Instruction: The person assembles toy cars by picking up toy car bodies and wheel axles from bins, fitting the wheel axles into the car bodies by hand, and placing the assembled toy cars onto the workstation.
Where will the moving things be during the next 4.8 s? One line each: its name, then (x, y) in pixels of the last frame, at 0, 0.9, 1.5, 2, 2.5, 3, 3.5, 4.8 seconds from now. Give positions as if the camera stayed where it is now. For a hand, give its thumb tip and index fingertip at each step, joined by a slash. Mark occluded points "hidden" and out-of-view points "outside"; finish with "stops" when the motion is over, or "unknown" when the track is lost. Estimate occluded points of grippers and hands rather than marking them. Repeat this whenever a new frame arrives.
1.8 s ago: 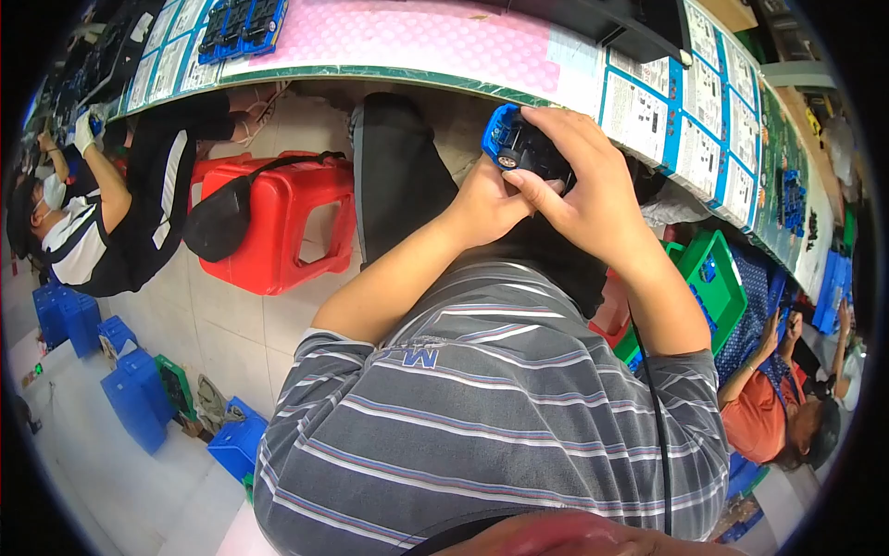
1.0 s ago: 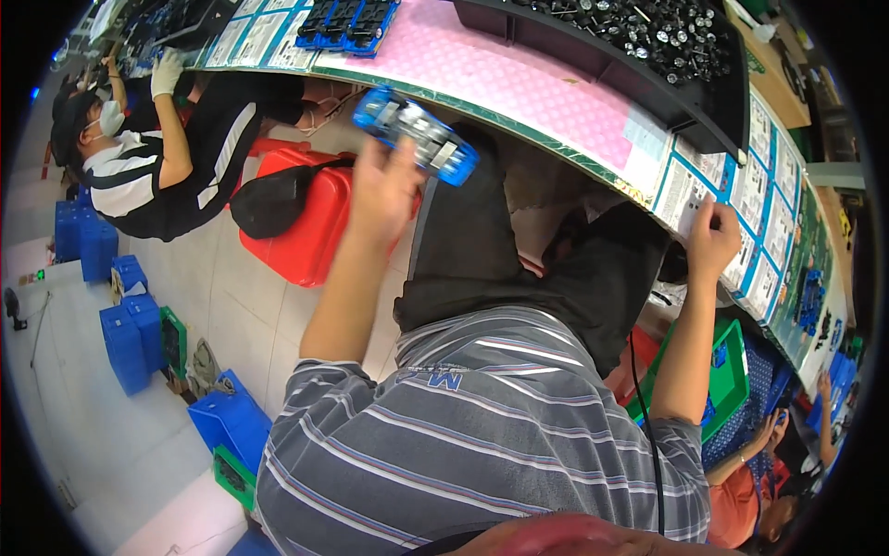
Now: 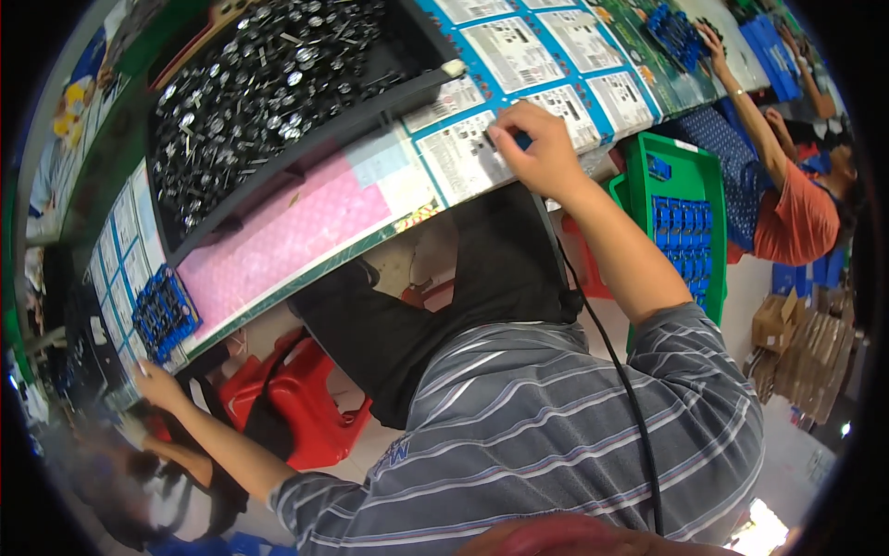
blue toy car body: hidden (542, 110) (386, 269) (378, 274) (383, 271) (374, 281) (370, 275) (390, 290)
axle with black wheels: hidden hidden hidden (375, 40) (413, 258) (411, 261) (404, 256) hidden
left hand: (142, 362)/(137, 365) (487, 248)/(464, 207) (400, 264)/(377, 235) (391, 269)/(371, 234) (395, 266)/(376, 235) (389, 271)/(382, 252) (393, 266)/(375, 238) (432, 285)/(422, 270)
right hand: (500, 130)/(508, 130) (583, 145)/(591, 130) (362, 93)/(372, 70) (377, 15)/(365, 8) (436, 268)/(401, 226) (388, 149)/(372, 104) (366, 87)/(369, 78) (394, 324)/(356, 283)

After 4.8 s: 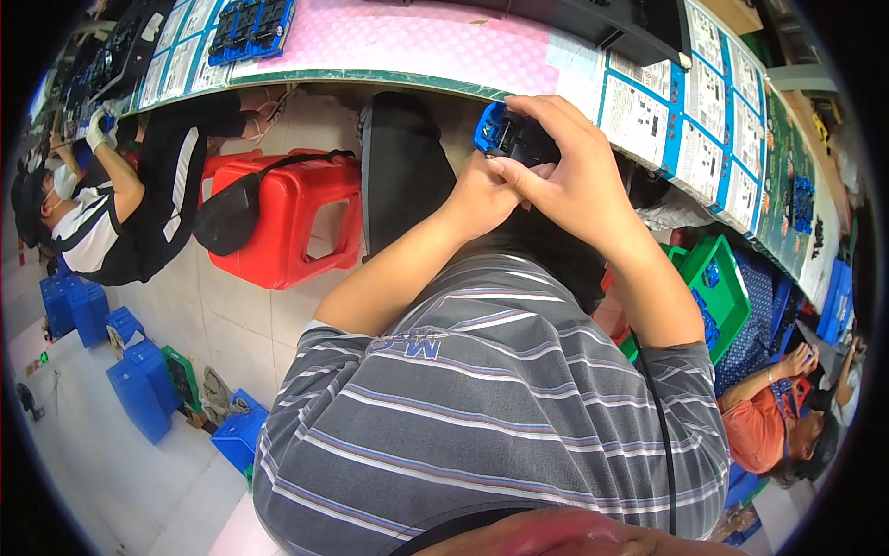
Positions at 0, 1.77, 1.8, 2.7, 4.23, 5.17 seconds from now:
blue toy car body: (525, 140) (188, 53) (185, 54) (214, 34) (214, 34) hidden
blue toy car body: hidden hidden hidden hidden (798, 199) (603, 149)
left hand: (547, 173)/(546, 156) (172, 66)/(178, 71) (175, 65)/(179, 70) (339, 152)/(350, 152) (338, 151)/(346, 151) (612, 166)/(609, 124)
right hand: (508, 165)/(515, 105) (619, 106)/(624, 102) (619, 106)/(624, 103) (805, 210)/(818, 226) (794, 200)/(803, 200) (608, 207)/(634, 161)

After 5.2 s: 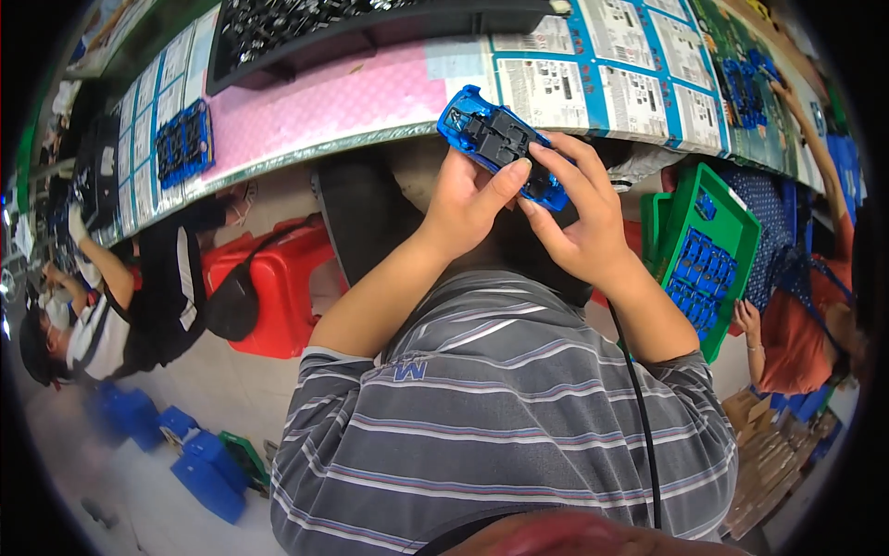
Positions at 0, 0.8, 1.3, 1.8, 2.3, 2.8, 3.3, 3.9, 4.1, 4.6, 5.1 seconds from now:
blue toy car body: (506, 147) (452, 182) (458, 181) (467, 193) (453, 204) (452, 220) (442, 211) (441, 196) (442, 202) (453, 203) (439, 217)
blue toy car with yellow side markings: hidden (644, 132) (550, 157) (545, 172) (537, 195) (682, 104) outside outside outside outside outside
left hand: (519, 162)/(510, 116) (453, 181)/(453, 144) (460, 180)/(464, 146) (460, 188)/(464, 178) (451, 202)/(455, 188) (446, 217)/(448, 201) (432, 211)/(437, 184) (434, 195)/(439, 181) (435, 199)/(438, 187) (447, 201)/(449, 182) (434, 218)/(437, 198)
right hand: (533, 203)/(536, 148) (535, 181)/(534, 156) (570, 166)/(586, 125) (480, 144)/(480, 119) (555, 228)/(560, 182) (684, 110)/(702, 89) (631, 42)/(647, 27) (619, 38)/(625, 31) outside outside (607, 7)/outside

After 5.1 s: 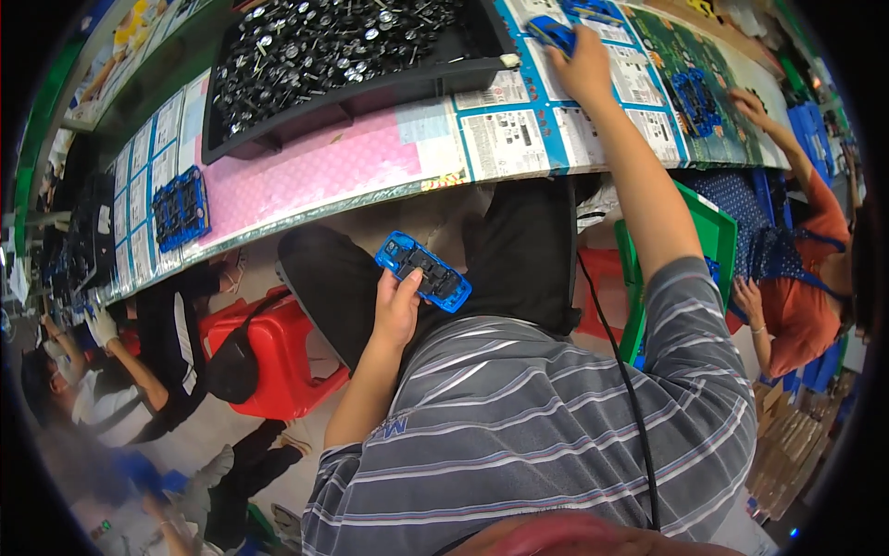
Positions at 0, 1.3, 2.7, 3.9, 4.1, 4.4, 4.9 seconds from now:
blue toy car body: (422, 271) (419, 261) (419, 260) (404, 246) (402, 244) (391, 254) (395, 255)
blue toy car with yellow side markings: (554, 36) (237, 243) (498, 140) (517, 57) stops
left hand: (418, 272)/(418, 253) (415, 255)/(419, 246) (416, 258)/(419, 252) (401, 247)/(403, 234) (404, 246)/(402, 230) (405, 261)/(392, 236) (415, 266)/(395, 235)
right hand: (554, 47)/(576, 27) (328, 197)/(300, 156) (547, 166)/(546, 132) (454, 258)/(442, 227) (435, 266)/(424, 239) (433, 258)/(420, 252) (432, 264)/(421, 250)

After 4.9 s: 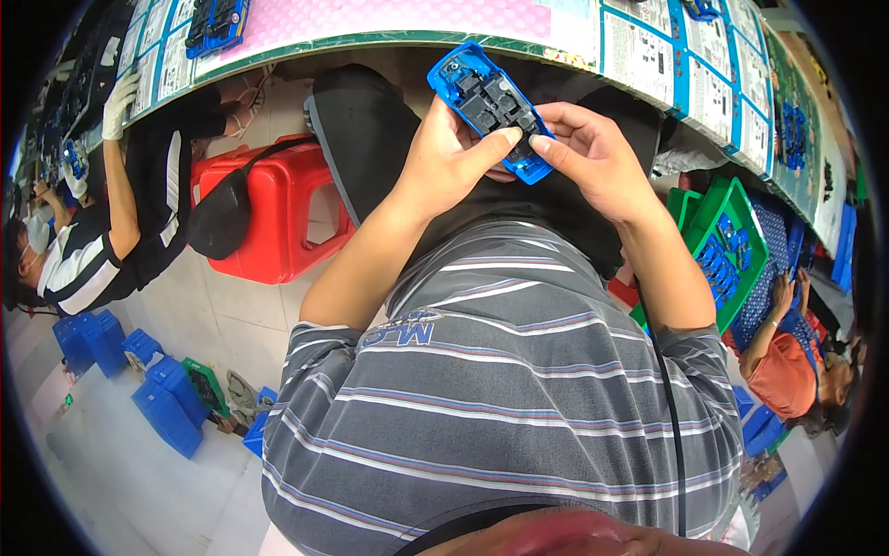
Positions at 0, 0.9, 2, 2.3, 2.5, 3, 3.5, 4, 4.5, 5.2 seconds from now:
blue toy car body: (493, 113) (471, 103) (491, 80) (496, 82) (488, 82) (487, 93) (494, 86) (486, 100) (463, 94) (459, 84)
axle with black wheels: hidden outside (472, 62) (477, 63) (468, 60) (464, 69) (471, 62) (459, 76) (436, 71) (426, 60)
axle with black wheels: hidden hidden hidden hidden hidden hidden hidden outside (578, 27) (576, 36)
left hand: (518, 133)/(497, 91) (480, 104)/(471, 87) (516, 100)/(495, 68) (517, 101)/(498, 63) (506, 103)/(490, 68) (502, 100)/(486, 78) (507, 92)/(492, 75) (496, 101)/(489, 88) (468, 92)/(464, 70) (461, 84)/(461, 54)
right hand: (538, 139)/(522, 120) outside (466, 81)/(484, 31) (468, 81)/(491, 31) (465, 88)/(481, 28) outside outside outside (586, 28)/(592, 19) (560, 55)/(574, 17)

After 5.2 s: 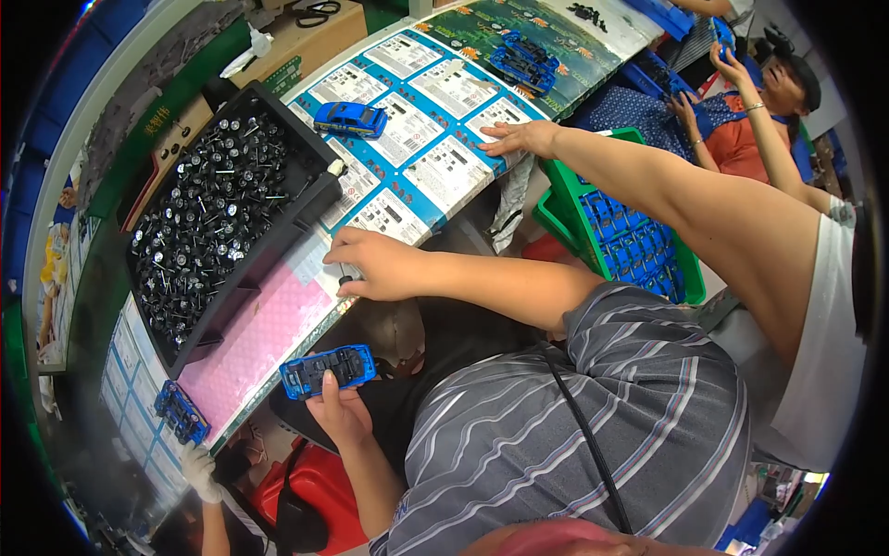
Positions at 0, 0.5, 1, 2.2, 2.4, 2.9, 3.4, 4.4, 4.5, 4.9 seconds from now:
blue toy car body: (328, 371) (321, 350) (322, 363) (294, 385) (238, 432) (172, 443) (178, 430) stops
blue toy car with yellow side markings: (350, 120) (350, 120) (350, 120) (350, 120) (350, 120) (350, 120) (350, 120) (452, 111) stops
axle with black wheels: (300, 378) (301, 378) (302, 377) (277, 397) (222, 434) hidden hidden hidden hidden hidden
axle with black wheels: (343, 271) (339, 310) (336, 355) (316, 372) (260, 422) hidden hidden hidden hidden hidden
left hand: (327, 374)/(312, 352) (327, 350)/(315, 334) (327, 362)/(314, 351) (299, 389)/(284, 378) (235, 432)/(231, 427) (166, 448)/(168, 448) (172, 438)/(170, 438) (309, 400)/(309, 400) stops
right hand: (349, 293)/(329, 262) (355, 361)/(325, 310) (357, 369)/(317, 338) (342, 249)/(337, 231) (347, 242)/(340, 224) (344, 248)/(339, 229) (349, 237)/(349, 224) (488, 106)/(444, 108) (497, 106)/(452, 108) (498, 109)/(447, 110)

